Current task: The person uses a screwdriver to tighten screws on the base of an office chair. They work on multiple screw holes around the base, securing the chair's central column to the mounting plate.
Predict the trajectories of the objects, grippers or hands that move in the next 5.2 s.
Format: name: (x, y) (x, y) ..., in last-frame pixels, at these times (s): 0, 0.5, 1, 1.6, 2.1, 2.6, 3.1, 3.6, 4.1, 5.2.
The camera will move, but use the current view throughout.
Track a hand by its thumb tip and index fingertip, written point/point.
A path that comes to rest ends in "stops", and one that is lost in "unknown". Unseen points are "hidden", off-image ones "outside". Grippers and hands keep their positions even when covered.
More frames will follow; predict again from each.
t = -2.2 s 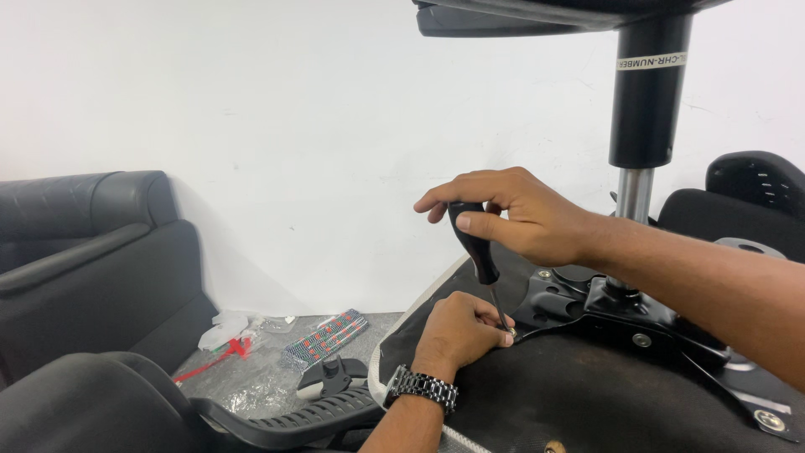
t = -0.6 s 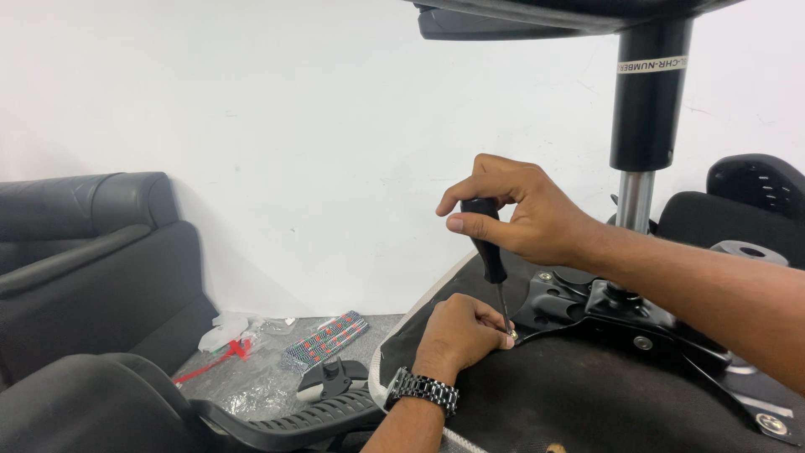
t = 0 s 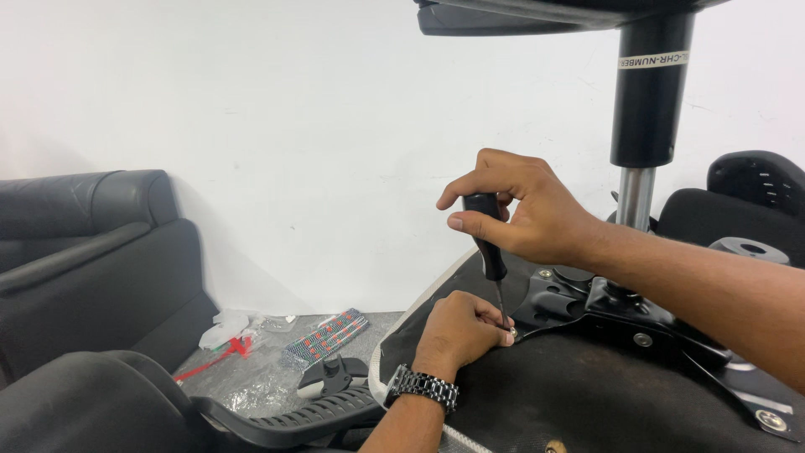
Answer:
black-handled screwdriver: (492, 257) (486, 255) (484, 257) (485, 258) (485, 263) (487, 260) (485, 260) (489, 258) outside outside
black office chair with metal column: (623, 297) (623, 297) (623, 297) (623, 297) (623, 297) (623, 297) (623, 297) (623, 297) (623, 297) (588, 293)
metal screw: (512, 331) (512, 331) (510, 330) (512, 332) (511, 330) (511, 329) (511, 330) (513, 332) (494, 269) (494, 269)
left hand: (511, 341)/(507, 330) (510, 341)/(507, 330) (511, 341)/(507, 330) (511, 341)/(507, 332) (508, 341)/(507, 330) (509, 340)/(506, 329) (509, 340)/(507, 329) (510, 343)/(504, 332) (526, 370)/(489, 304) (459, 362)/(476, 335)
right hand: (453, 227)/(448, 212) (462, 220)/(438, 193) (458, 230)/(449, 200) (458, 231)/(451, 205) (453, 242)/(453, 206) (455, 244)/(449, 209) (448, 239)/(458, 199) (456, 238)/(471, 192) outside (767, 307)/(784, 306)

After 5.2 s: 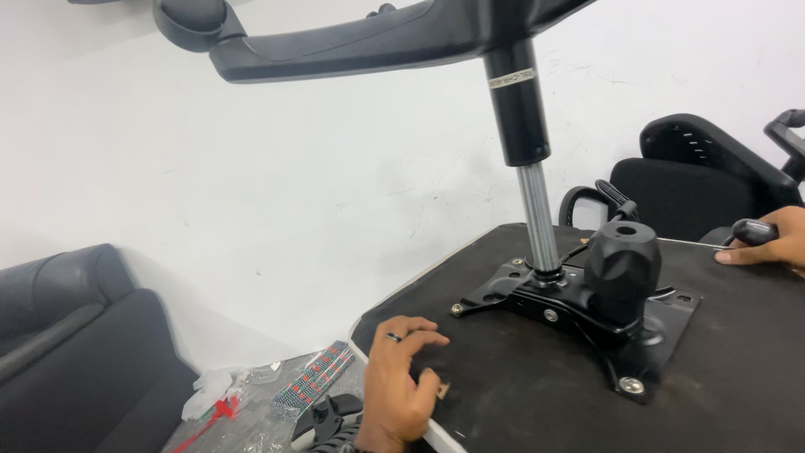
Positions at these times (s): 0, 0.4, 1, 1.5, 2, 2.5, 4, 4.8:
black-handled screwdriver: (751, 233) (774, 280) (783, 328) (669, 308) (661, 312) (662, 323) (657, 324) (652, 324)
black office chair with metal column: (548, 279) (517, 277) (509, 279) (526, 278) (520, 280) (521, 281) (511, 279) (511, 279)
left hand: (426, 375)/(438, 345) (378, 315)/(357, 305) (615, 341)/(513, 253) (590, 331)/(529, 289) (568, 333)/(540, 295) (555, 364)/(511, 282) outside outside
right hand: (716, 259)/(731, 254) (728, 312)/(749, 306) (729, 349)/(756, 345) (645, 334)/(667, 320) (644, 330)/(658, 318) (652, 338)/(655, 322) (638, 346)/(633, 324) (636, 342)/(627, 324)

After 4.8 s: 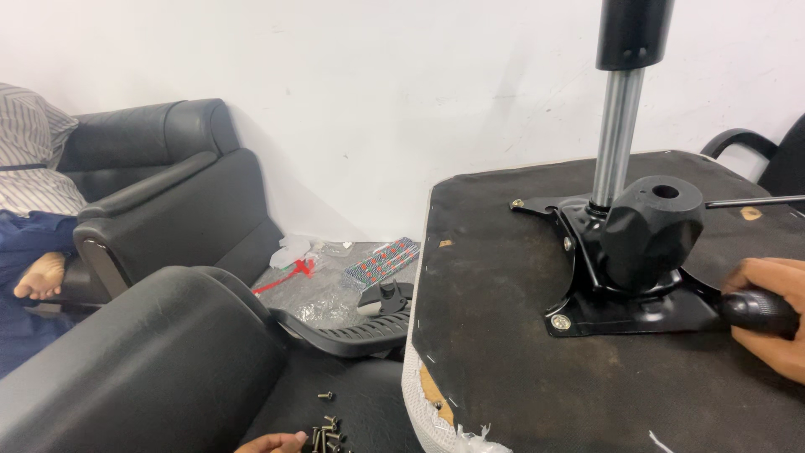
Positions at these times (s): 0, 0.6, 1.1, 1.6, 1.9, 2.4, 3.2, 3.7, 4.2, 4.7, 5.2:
black-handled screwdriver: (758, 311) (774, 310) outside outside outside outside outside outside outside outside (802, 204)
black office chair with metal column: (602, 214) (602, 214) (602, 214) (607, 239) (596, 241) (615, 235) stops
metal screw: hidden (336, 350) (631, 315) (745, 340) (744, 338) (738, 334) (738, 336) (740, 338) (739, 340) (742, 343) (743, 346)
left hand: (303, 435)/(297, 435) (340, 354)/(343, 346) (611, 293)/(622, 296) (741, 329)/(741, 328) (742, 337)/(745, 334) (729, 329)/(742, 328) (736, 342)/(734, 333) (738, 344)/(735, 338) (735, 345)/(729, 338) (737, 350)/(733, 338) (742, 351)/(735, 346)
right hand: (728, 326)/(724, 305) (738, 316)/(740, 300) (801, 300)/outside outside outside (801, 248)/outside outside outside outside outside outside

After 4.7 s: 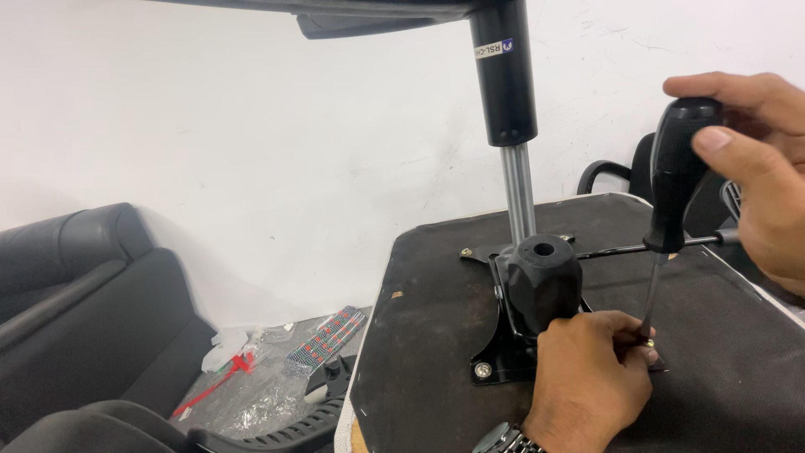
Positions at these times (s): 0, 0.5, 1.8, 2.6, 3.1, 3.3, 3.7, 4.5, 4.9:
black-handled screwdriver: (669, 218) (652, 221) (664, 222) (649, 225) (652, 225) (650, 227) (652, 225) (660, 226) (663, 224)
left hand: (646, 351)/(642, 340) (650, 351)/(645, 347) (651, 355)/(645, 344) (655, 350)/(650, 344) (650, 356)/(644, 347) (652, 357)/(644, 347) (648, 359)/(638, 344) (636, 374)/(638, 341) (638, 374)/(640, 344)
right hand: (684, 139)/(669, 92) (662, 163)/(653, 108) (669, 166)/(673, 103) (646, 180)/(634, 118) (650, 173)/(640, 112) (634, 178)/(642, 111) (632, 175)/(636, 114) (635, 181)/(639, 117) (652, 173)/(653, 114)

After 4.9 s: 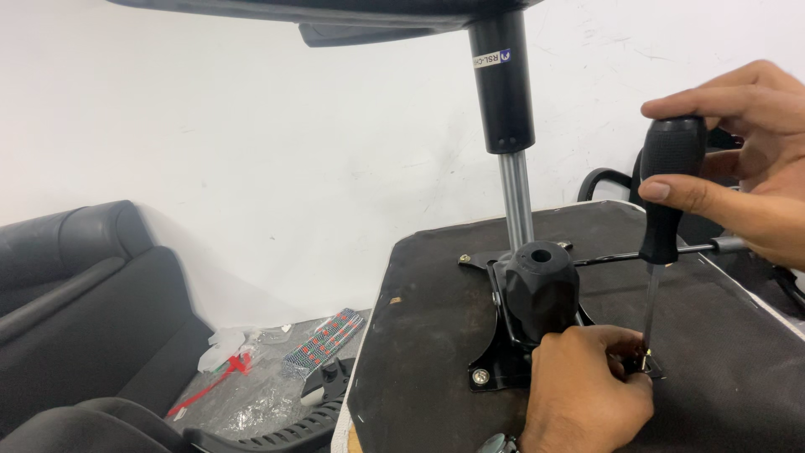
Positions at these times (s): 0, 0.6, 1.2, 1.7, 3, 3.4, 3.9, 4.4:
black-handled screwdriver: (662, 230) (654, 232) (658, 228) (654, 233) (663, 232) (667, 229) (659, 229) (644, 232)
left hand: (636, 379)/(637, 349) (637, 379)/(631, 347) (635, 376)/(632, 343) (648, 357)/(636, 352) stops
right hand: (651, 180)/(652, 121) (666, 180)/(657, 120) (650, 171)/(654, 118) (659, 180)/(643, 120) (654, 183)/(649, 119) (669, 178)/(662, 113) (665, 179)/(653, 117) (659, 185)/(647, 118)

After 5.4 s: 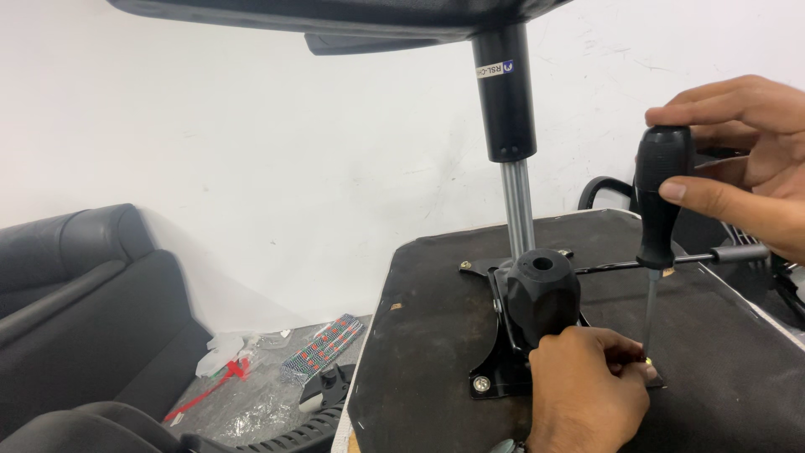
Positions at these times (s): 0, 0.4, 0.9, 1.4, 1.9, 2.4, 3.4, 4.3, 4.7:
right hand: (659, 183)/(656, 126) (671, 193)/(656, 133) (654, 185)/(658, 121) (653, 182)/(669, 120) (663, 175)/(672, 118) (684, 176)/(667, 132) (659, 179)/(669, 127) (671, 179)/(660, 130) (659, 188)/(652, 133)

